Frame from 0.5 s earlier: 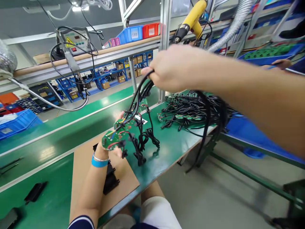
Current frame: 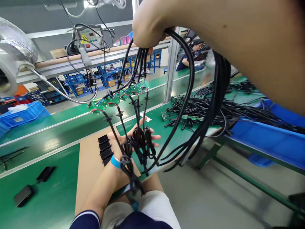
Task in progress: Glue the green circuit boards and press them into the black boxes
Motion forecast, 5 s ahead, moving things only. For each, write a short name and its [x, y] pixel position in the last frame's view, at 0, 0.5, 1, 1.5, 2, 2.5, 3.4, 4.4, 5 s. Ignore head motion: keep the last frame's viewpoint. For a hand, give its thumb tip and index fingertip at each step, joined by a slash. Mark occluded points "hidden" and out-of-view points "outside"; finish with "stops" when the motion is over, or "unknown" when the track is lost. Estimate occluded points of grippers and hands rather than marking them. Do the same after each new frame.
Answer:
bundle of black cables with circuit boards: [136, 89] [113, 122] [118, 165] hidden hidden hidden hidden hidden hidden
green circuit board with black cables: hidden hidden [116, 150] [111, 139] [109, 141] [108, 140] [106, 138] stops
green circuit board with black cables: hidden hidden [117, 155] [117, 155] [117, 155] [117, 155] [109, 144] stops
green circuit board with black cables: hidden hidden [118, 163] [118, 163] [118, 163] [118, 163] [118, 163] [113, 154] [108, 154]
left hand: [112, 134]/[143, 123] [75, 183]/[91, 146] [91, 186]/[91, 158] [89, 157]/[89, 162] [89, 156]/[87, 155] [87, 152]/[86, 153] [92, 153]/[92, 156] [95, 163]/[97, 163] [100, 173]/[101, 171]

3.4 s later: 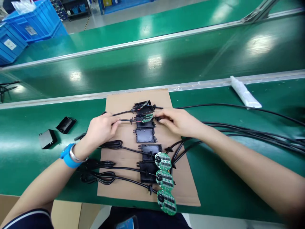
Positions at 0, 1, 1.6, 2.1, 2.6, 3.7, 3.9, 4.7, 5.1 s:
green circuit board with black cables: [163, 162] [156, 143] [145, 136] stops
green circuit board with black cables: [164, 180] [164, 180] [165, 181] [166, 175] [149, 155] stops
green circuit board with black cables: [167, 202] [167, 202] [167, 202] [167, 202] [167, 202] [147, 173] [149, 176] stops
white glue tube: [245, 93] [245, 93] [245, 93] [245, 93] [245, 93] [245, 93] [239, 83] [195, 99] [176, 105]
left hand: [118, 122]/[116, 124] [122, 142]/[124, 141] [130, 162]/[130, 157] [128, 164]/[128, 164] [124, 155]/[123, 154] [117, 167]/[117, 162] [126, 159]/[130, 159] [147, 107]/[148, 110] [115, 110]/[115, 111]
right hand: [160, 120]/[155, 118] [161, 149]/[160, 140] [166, 167]/[167, 161] [167, 184]/[168, 171] [169, 155]/[165, 154] [202, 114]/[198, 115] [227, 76]/[243, 81] unknown

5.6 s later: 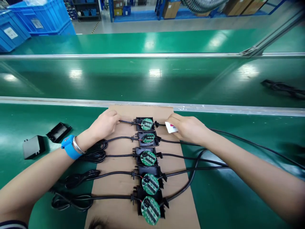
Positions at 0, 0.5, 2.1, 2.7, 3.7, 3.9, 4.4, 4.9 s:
white glue tube: [172, 127] [173, 123] hidden [140, 100] [150, 95] [151, 93] [147, 93] [171, 95]
left hand: [116, 120]/[120, 121] [152, 141]/[150, 123] [152, 147]/[150, 127] [153, 147]/[151, 126] [152, 146]/[151, 125] [153, 147]/[151, 125] [153, 147]/[151, 126] [149, 155]/[149, 136]

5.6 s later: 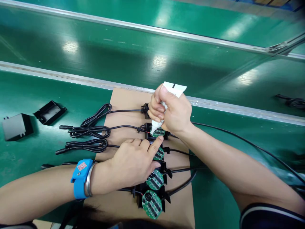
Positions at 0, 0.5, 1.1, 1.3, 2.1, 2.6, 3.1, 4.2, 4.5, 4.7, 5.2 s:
green circuit board with black cables: [159, 154] [159, 154] [159, 154] [159, 154] [155, 156] [156, 156] [156, 156] [157, 161] stops
green circuit board with black cables: [155, 180] [155, 180] [155, 180] [155, 180] [155, 180] [155, 180] [155, 180] [155, 184] [157, 185] [157, 187] [156, 193]
white glue tube: [168, 102] [180, 105] [176, 101] [182, 101] [175, 133] [198, 140] [189, 131] [204, 200] [222, 208] [218, 201] outside
left hand: [158, 163]/[161, 137] [158, 164]/[160, 140] [158, 164]/[160, 140] [157, 164]/[159, 140] [154, 192]/[158, 162] [150, 192]/[155, 164] [152, 192]/[155, 163] [150, 218]/[153, 188] [150, 217]/[153, 188] [152, 228]/[156, 197] outside/[159, 228]
right hand: [160, 84]/[162, 103] [174, 88]/[175, 107] [179, 80]/[170, 102] [180, 84]/[178, 102] [169, 119]/[171, 134] [190, 126]/[189, 142] [185, 119]/[182, 133] [200, 199]/[191, 203] [218, 198]/[204, 208] [216, 193]/[202, 200] outside

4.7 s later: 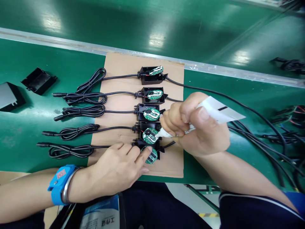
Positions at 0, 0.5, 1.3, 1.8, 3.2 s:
white glue tube: [203, 117] [229, 126] [191, 147] [201, 144] hidden
left hand: [147, 169]/[151, 149] [141, 179]/[152, 169] [139, 173]/[151, 165] [140, 173]/[151, 165] [264, 223]/[218, 179]
right hand: [202, 106]/[189, 125] [232, 121]/[211, 138] [188, 152]/[180, 163] [198, 143]/[189, 156] unknown

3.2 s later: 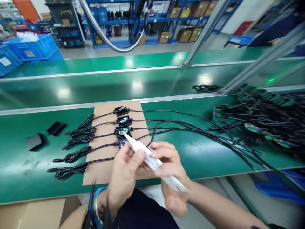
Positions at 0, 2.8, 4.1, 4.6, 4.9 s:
green circuit board with black cables: hidden [129, 163] [130, 157] stops
white glue tube: [153, 162] [192, 105] [192, 105] hidden hidden
left hand: [145, 152]/[145, 150] [108, 169]/[111, 160] [117, 162]/[116, 166] [116, 163]/[117, 163] [116, 164]/[118, 162]
right hand: [175, 196]/[159, 173] [168, 150]/[163, 148] [145, 156]/[146, 162] [141, 163]/[135, 163] [139, 162]/[134, 161]

